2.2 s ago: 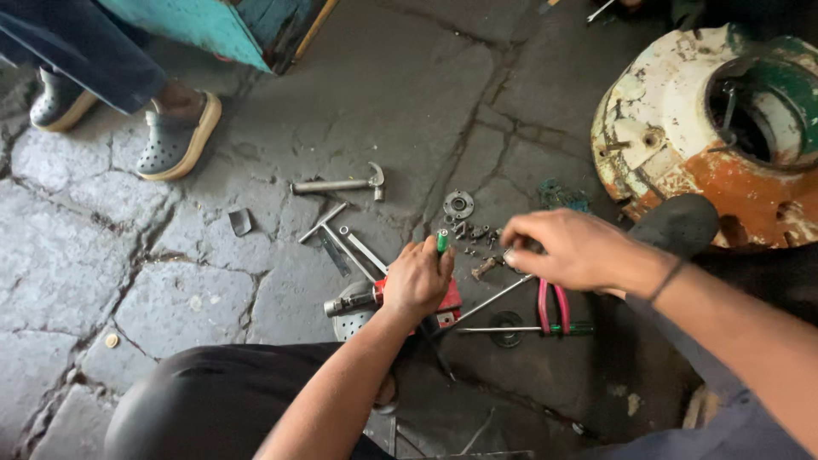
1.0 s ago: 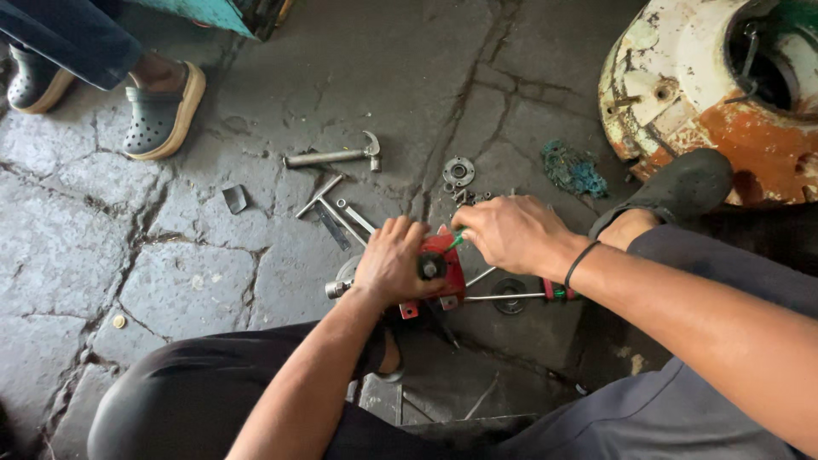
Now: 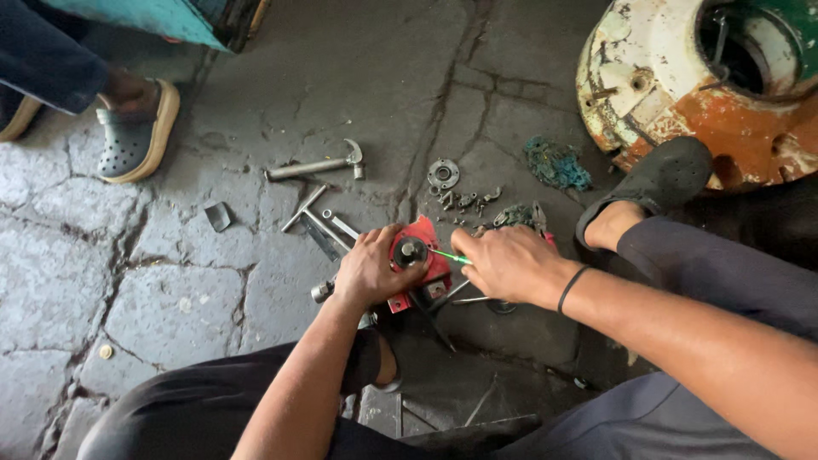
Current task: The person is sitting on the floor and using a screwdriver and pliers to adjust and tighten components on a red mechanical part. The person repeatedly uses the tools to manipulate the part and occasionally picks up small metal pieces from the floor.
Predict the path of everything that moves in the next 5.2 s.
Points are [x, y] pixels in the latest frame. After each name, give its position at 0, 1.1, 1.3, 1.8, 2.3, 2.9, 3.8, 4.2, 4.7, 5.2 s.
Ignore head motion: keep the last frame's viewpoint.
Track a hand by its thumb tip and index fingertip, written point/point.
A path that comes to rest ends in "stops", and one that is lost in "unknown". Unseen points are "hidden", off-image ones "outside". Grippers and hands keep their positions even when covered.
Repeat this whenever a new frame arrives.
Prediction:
small green screwdriver: [458, 258] [424, 244] [428, 244] [439, 232] [434, 234] [455, 229] [425, 230] [426, 227] hidden hidden
left hand: [428, 270]/[397, 225] [430, 281]/[400, 228] [429, 280]/[405, 231] [427, 282]/[398, 237] [426, 285]/[395, 238] [423, 291]/[399, 242] [423, 251]/[422, 236] [420, 247]/[421, 236] [425, 245]/[425, 239] [416, 250]/[423, 240]
right hand: [465, 271]/[466, 247] [421, 253]/[424, 237] [424, 252]/[425, 236] [429, 242]/[431, 229] [426, 242]/[425, 229] [462, 222]/[463, 219] [417, 232]/[422, 217] [410, 230]/[420, 211] [372, 161]/[390, 178] [356, 180]/[378, 194]

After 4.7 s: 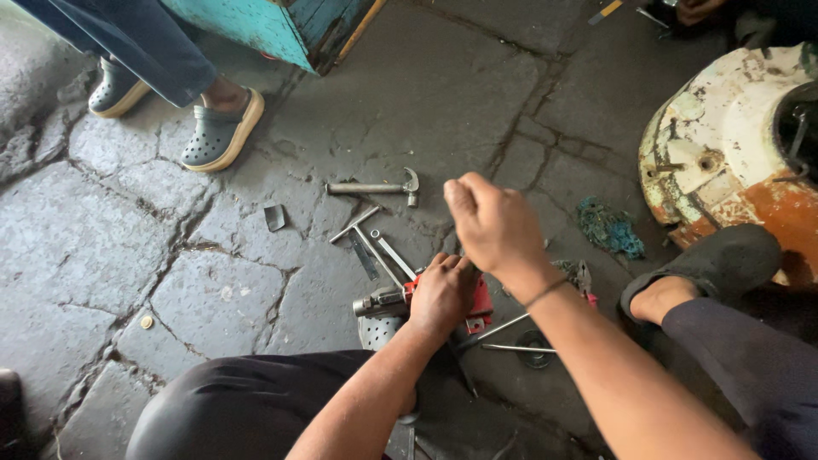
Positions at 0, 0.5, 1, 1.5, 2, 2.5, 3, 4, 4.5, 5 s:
right hand: [450, 191]/[458, 208] [427, 205]/[442, 221] [428, 194]/[439, 209] [451, 174]/[455, 196] [447, 179]/[457, 199] [442, 228]/[449, 230] [435, 204]/[446, 205] [491, 265]/[489, 252] stops

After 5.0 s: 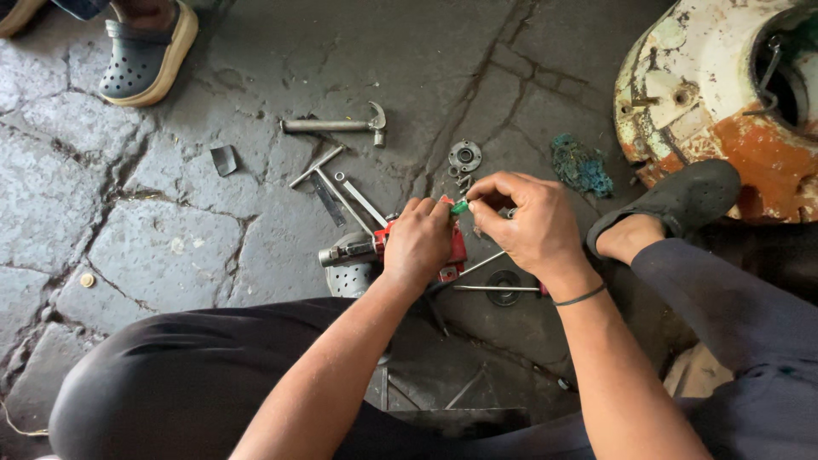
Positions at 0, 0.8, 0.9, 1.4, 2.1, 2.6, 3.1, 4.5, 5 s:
pink-handled pliers: [569, 233] [569, 233] [569, 233] [569, 233] [569, 233] [557, 228] [543, 244] [572, 85] [582, 288]
right hand: [473, 203]/[472, 197] [456, 208]/[475, 194] [455, 208]/[471, 195] [454, 214]/[464, 200] [479, 281]/[476, 287] [535, 277]/[538, 263] [542, 254]/[541, 251] [553, 181]/[589, 166] [500, 270]/[517, 246]

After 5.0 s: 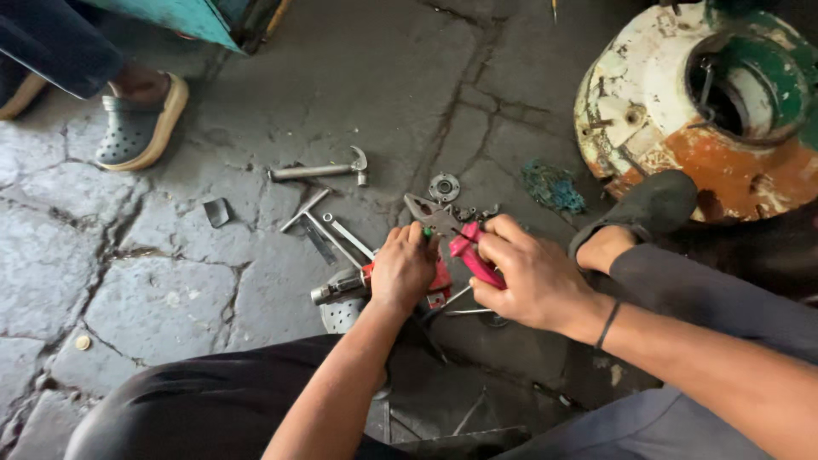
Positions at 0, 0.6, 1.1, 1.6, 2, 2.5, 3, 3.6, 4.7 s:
pink-handled pliers: [460, 238] [453, 247] [459, 242] [457, 244] [459, 242] [461, 241] [461, 238] [466, 222] [512, 282]
right hand: [477, 281]/[490, 258] [468, 287]/[478, 254] [469, 287]/[477, 253] [469, 284]/[482, 255] [471, 284]/[489, 263] [470, 282]/[481, 254] [469, 280]/[485, 256] [470, 268]/[491, 250] [505, 238]/[527, 229]

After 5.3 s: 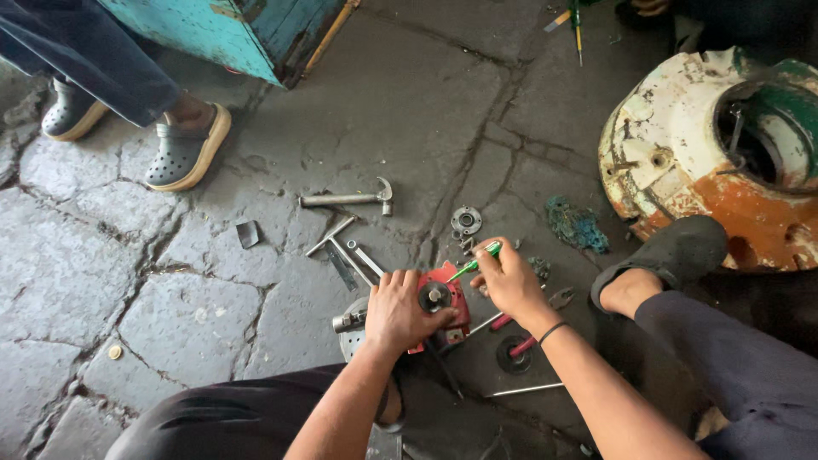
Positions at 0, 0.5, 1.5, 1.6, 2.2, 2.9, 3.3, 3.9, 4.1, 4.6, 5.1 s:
small green screwdriver: [472, 264] [480, 275] [453, 264] [453, 264] [421, 263] [442, 260] [480, 253] [510, 337] [503, 329] [485, 340] [485, 340]
large green-handled screwdriver: [550, 386] [550, 386] [550, 386] [550, 386] [550, 386] [550, 386] [550, 386] [550, 386] [550, 386] [550, 386] [571, 354]
left hand: [455, 314]/[418, 276] [455, 309]/[425, 279] [448, 305]/[417, 283] [450, 307]/[418, 285] [449, 294]/[438, 270] [450, 308]/[414, 280] [456, 311]/[415, 280] [451, 302]/[432, 271] [449, 308]/[428, 274] [447, 302]/[423, 270] [457, 296]/[430, 276]
right hand: [481, 251]/[478, 254] [499, 262]/[491, 268] [448, 256]/[452, 246] [451, 255]/[455, 245] [430, 266]/[437, 256] [440, 264]/[445, 254] [486, 243]/[486, 245] [498, 335]/[503, 337] [491, 332]/[495, 325] [522, 309]/[520, 319] [548, 363]/[543, 366]

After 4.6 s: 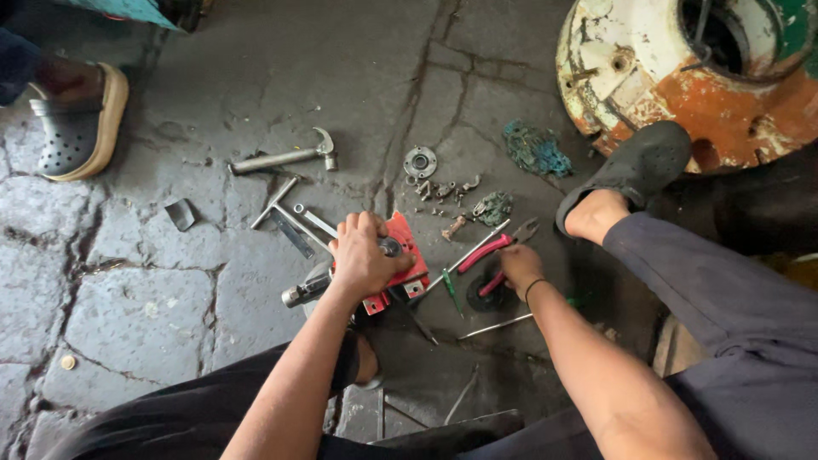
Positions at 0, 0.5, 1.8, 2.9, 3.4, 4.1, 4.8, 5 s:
large green-handled screwdriver: [524, 317] [526, 319] [496, 174] [539, 286] [536, 283] [530, 272] stops
left hand: [410, 261]/[380, 231] [419, 254]/[387, 237] [411, 242]/[396, 231] [400, 247]/[388, 240] [397, 247]/[389, 239] [398, 249]/[389, 242] [404, 236]/[389, 239] [392, 227]/[388, 238]
right hand: [499, 251]/[498, 261] [531, 299]/[526, 302] [484, 167]/[482, 165] [531, 268]/[530, 270] [528, 266]/[528, 266] [495, 274]/[497, 280] [438, 307]/[439, 290] [446, 289]/[453, 285]

